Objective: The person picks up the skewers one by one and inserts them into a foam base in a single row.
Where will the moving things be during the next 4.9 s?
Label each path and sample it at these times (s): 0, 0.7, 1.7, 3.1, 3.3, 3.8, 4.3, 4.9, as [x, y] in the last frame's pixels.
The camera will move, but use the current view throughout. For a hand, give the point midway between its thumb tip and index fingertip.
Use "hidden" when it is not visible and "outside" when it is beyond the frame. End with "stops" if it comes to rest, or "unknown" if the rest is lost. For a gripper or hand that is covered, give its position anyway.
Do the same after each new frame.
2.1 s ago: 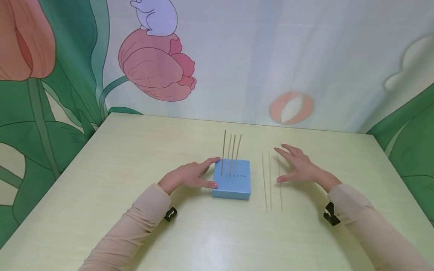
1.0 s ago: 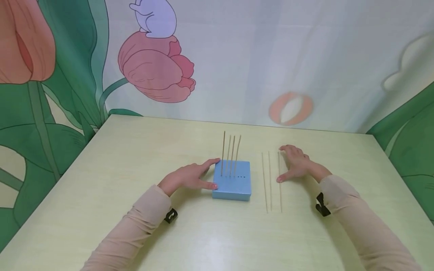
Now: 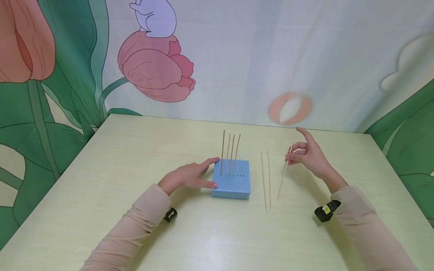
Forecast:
thin wooden skewer: [285, 169] [284, 158] [272, 142] [245, 150] [245, 150] [243, 152] stops
right hand: [285, 140] [278, 143] [266, 138] [241, 146] [240, 146] [239, 149] [237, 153] [239, 155]

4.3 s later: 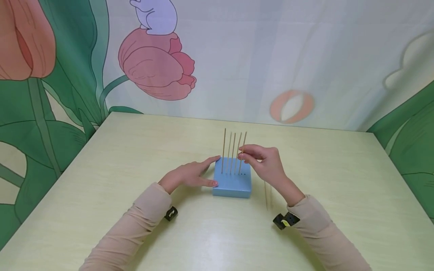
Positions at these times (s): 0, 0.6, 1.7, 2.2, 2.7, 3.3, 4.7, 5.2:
thin wooden skewer: [271, 189] [271, 189] [271, 189] [271, 189] [269, 179] [268, 176] [269, 175] [273, 173]
right hand: [238, 152] [240, 153] [264, 158] [266, 158] [266, 160] [266, 158] [268, 157] [273, 144]

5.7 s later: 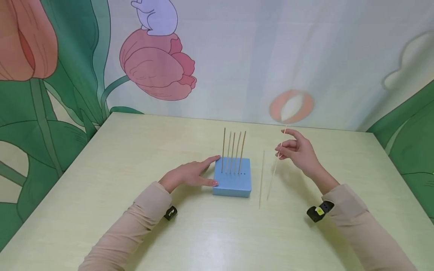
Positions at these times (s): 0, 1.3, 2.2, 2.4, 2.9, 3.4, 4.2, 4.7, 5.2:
thin wooden skewer: [277, 163] [270, 144] [251, 146] [249, 150] [246, 153] stops
right hand: [274, 139] [265, 139] [247, 142] [245, 143] [241, 148] [250, 152] [259, 158] stops

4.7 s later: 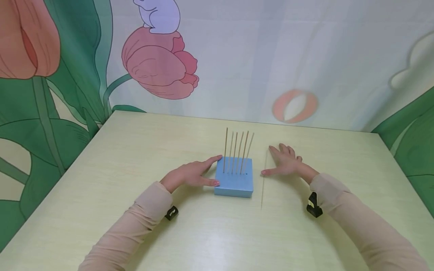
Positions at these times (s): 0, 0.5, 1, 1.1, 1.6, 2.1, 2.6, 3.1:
thin wooden skewer: [263, 178] [263, 178] [265, 178] [266, 177] [268, 177] [273, 165] [272, 152] [261, 145]
right hand: [262, 156] [261, 158] [263, 159] [264, 158] [268, 149] [273, 139] [271, 133] [256, 139]

